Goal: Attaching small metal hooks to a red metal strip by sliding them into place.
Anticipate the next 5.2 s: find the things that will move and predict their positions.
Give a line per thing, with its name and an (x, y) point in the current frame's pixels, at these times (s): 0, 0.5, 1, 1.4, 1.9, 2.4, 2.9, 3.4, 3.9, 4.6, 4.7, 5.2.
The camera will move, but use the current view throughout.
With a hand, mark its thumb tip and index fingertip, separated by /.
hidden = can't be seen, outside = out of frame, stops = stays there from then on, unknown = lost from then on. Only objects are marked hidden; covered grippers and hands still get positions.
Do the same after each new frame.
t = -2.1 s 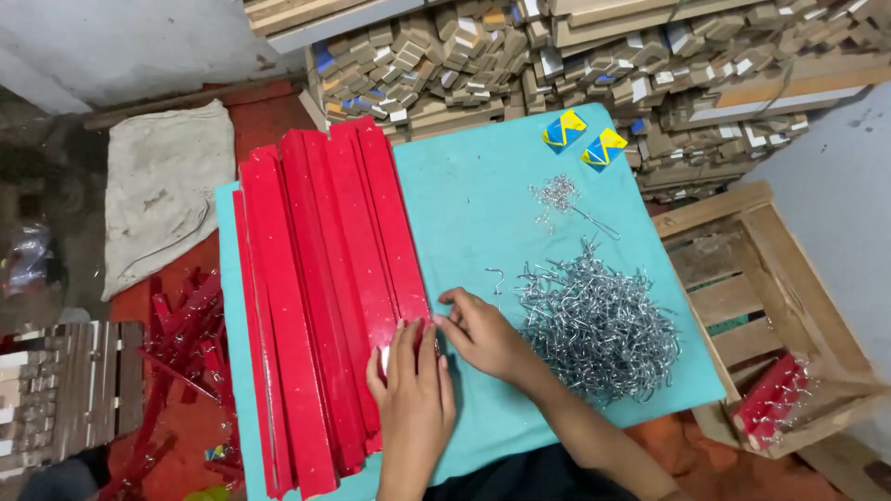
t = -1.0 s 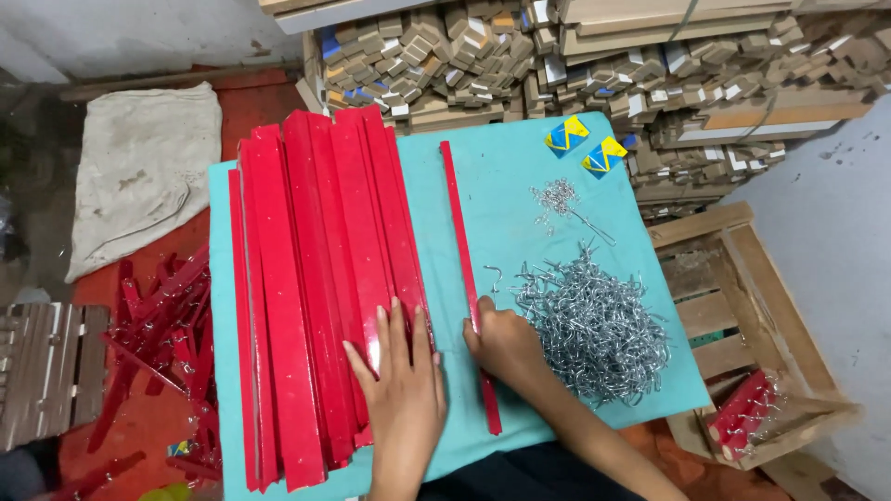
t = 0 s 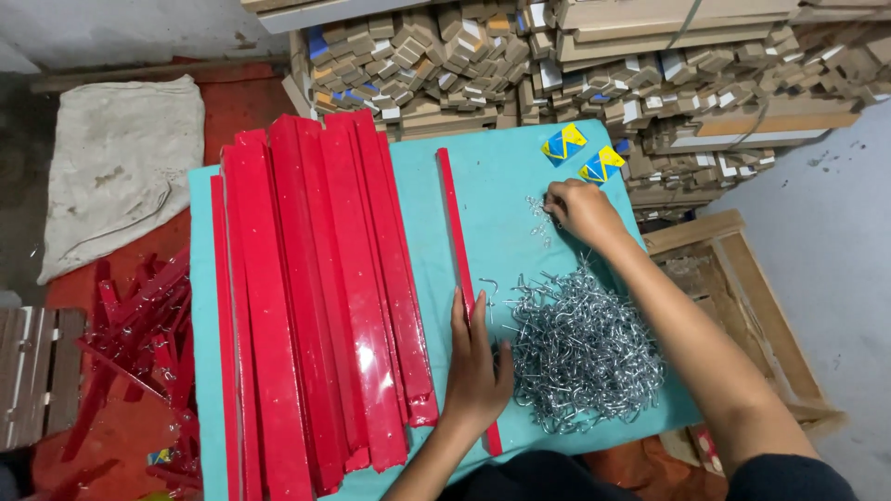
tiny metal screw eye: hidden (466, 199) (451, 187) (451, 190) (451, 192) (453, 193) (452, 196) (450, 195) (452, 195) hidden hidden hidden
left hand: (506, 341)/(483, 293) (495, 331)/(474, 284) (480, 343)/(477, 287) stops
right hand: (554, 207)/(553, 206) (466, 190)/(469, 190) (456, 189)/(461, 191) (460, 192)/(464, 192) (459, 194)/(455, 191) (458, 192)/(462, 196) (454, 196)/(464, 196) (451, 195)/(461, 194) (457, 198)/(460, 195) (450, 196)/(459, 192) (452, 191)/(461, 197) (451, 196)/(459, 190)

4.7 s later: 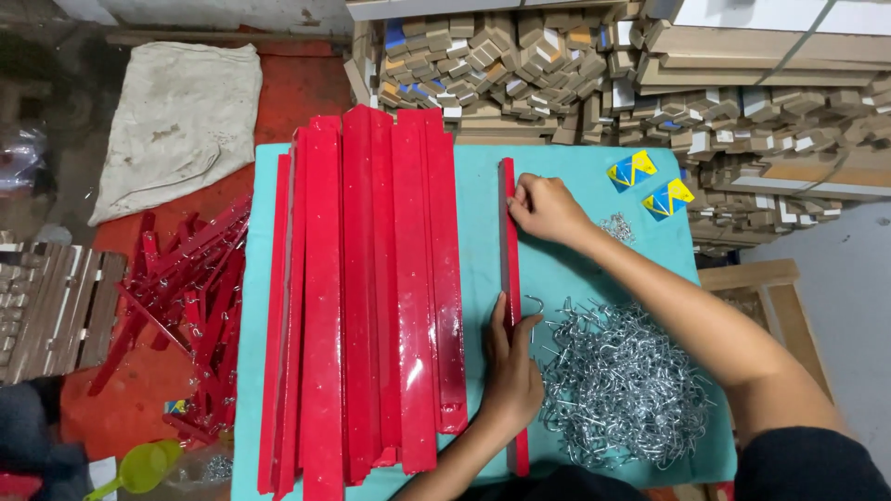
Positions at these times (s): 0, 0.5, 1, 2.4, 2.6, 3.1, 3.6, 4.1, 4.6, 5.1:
long red strip: (514, 306) (513, 308) (514, 308) (515, 307) (515, 306) (515, 309) (515, 309) (511, 293) (517, 279) (519, 290)
left hand: (519, 360)/(542, 320) (519, 361)/(542, 322) (519, 363)/(543, 325) (517, 365)/(545, 326) (518, 363)/(546, 326) (519, 361)/(546, 327) (519, 363)/(544, 326) (520, 347)/(536, 300) (541, 391)/(507, 326) (555, 422)/(514, 354)
right hand: (512, 200)/(520, 208) (511, 205)/(519, 200) (509, 205)/(522, 201) (509, 204)/(522, 204) (510, 203)/(520, 198) (526, 204)/(503, 205) (508, 201)/(517, 213) (605, 234)/(605, 226) (613, 235)/(617, 230) (617, 240)/(619, 234)

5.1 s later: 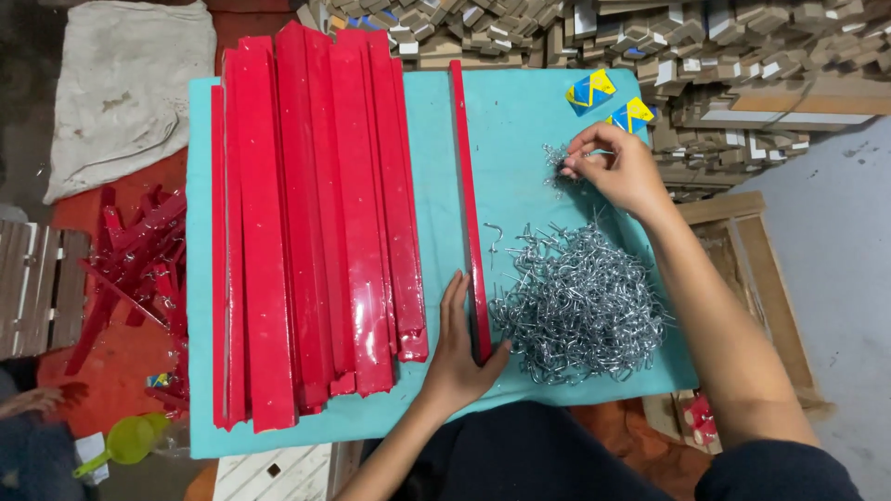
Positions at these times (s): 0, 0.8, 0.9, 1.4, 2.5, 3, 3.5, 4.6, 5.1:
tiny metal screw eye: (562, 164) (480, 303) (479, 302) hidden hidden hidden hidden hidden hidden
left hand: (509, 340)/(468, 277) (504, 342)/(469, 279) (501, 339)/(468, 280) (492, 341)/(473, 281) (496, 340)/(472, 282) (497, 340)/(472, 278) (497, 343)/(471, 279) (498, 336)/(443, 278) (496, 337)/(445, 274)
right hand: (572, 159)/(573, 152) (488, 298)/(483, 299) (486, 300)/(483, 303) (488, 307)/(486, 301) (485, 304)/(479, 303) (486, 303)/(480, 303) (482, 307)/(486, 298) (474, 301)/(472, 295) (474, 295)/(482, 300)

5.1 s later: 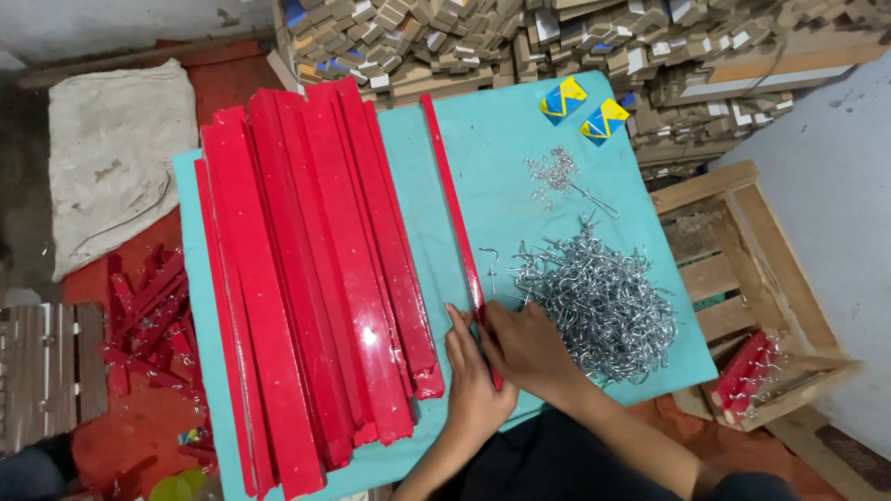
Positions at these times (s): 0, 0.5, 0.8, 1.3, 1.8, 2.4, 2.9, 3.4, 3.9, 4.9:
bent silver metal hook: (493, 256) (493, 256) (493, 256) (493, 256) (493, 256) (493, 256) (493, 256) (493, 256) (493, 290) (494, 371)
left hand: (507, 365)/(448, 310) (506, 370)/(449, 312) (505, 371)/(447, 311) (506, 369)/(451, 309) (507, 368)/(450, 307) (507, 369)/(452, 307) (507, 368)/(454, 308) (519, 364)/(454, 313) (511, 378)/(461, 323) (505, 385)/(461, 330)
right hand: (479, 328)/(488, 330) (482, 335)/(490, 332) (485, 340)/(468, 330) (479, 333)/(491, 337) (484, 331)/(483, 335) (493, 336)/(480, 326) (486, 336)/(483, 335) (477, 331)/(491, 335) (489, 278)/(490, 242) (500, 371)/(510, 372)

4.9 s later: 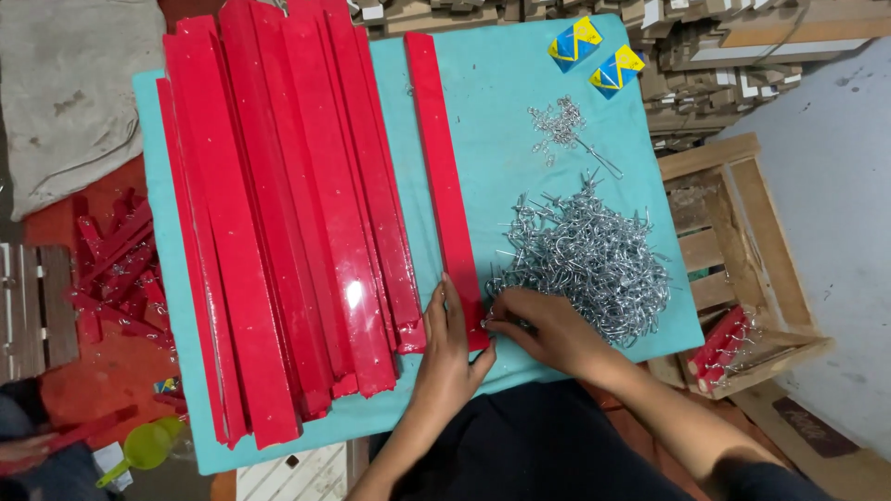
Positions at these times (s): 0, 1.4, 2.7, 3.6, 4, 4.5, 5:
left hand: (493, 341)/(451, 282) (493, 344)/(446, 282) (505, 347)/(451, 278) (499, 344)/(444, 281) (507, 338)/(445, 277) (513, 338)/(456, 273) (515, 332)/(456, 268)
right hand: (490, 325)/(500, 327) (487, 357)/(499, 358) (499, 352)/(485, 338) (497, 292)/(486, 279) (505, 293)/(491, 279) (513, 292)/(490, 276) (498, 253)/(486, 242)

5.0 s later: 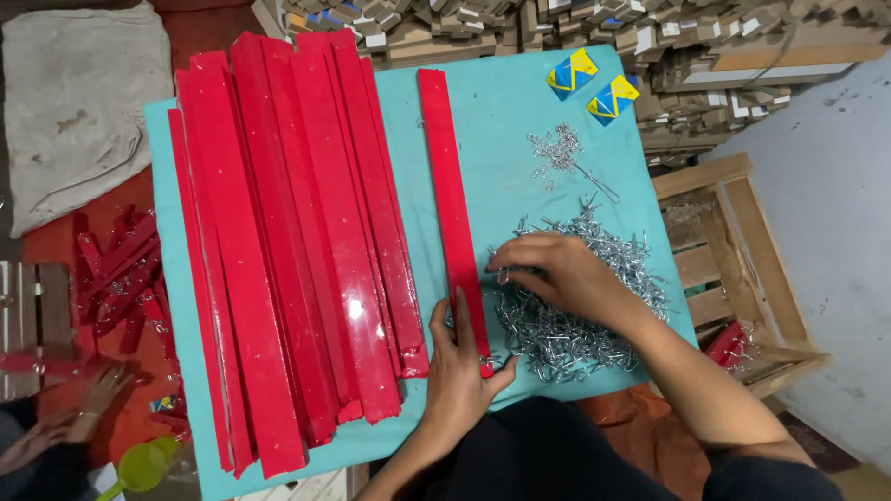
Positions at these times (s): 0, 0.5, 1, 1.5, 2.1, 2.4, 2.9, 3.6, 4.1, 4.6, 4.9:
bent silver metal hook: (498, 270) (489, 263) (486, 291) (479, 283) (483, 289) (484, 291) (482, 292) hidden hidden hidden hidden
right hand: (502, 280)/(490, 270) (509, 264)/(495, 258) (491, 294)/(495, 282) (488, 285)/(475, 280) (497, 292)/(485, 286) (494, 291)/(486, 288) (499, 296)/(484, 290) (486, 298)/(484, 298) (488, 298)/(490, 301) (483, 291)/(480, 298) (477, 297)/(472, 297)

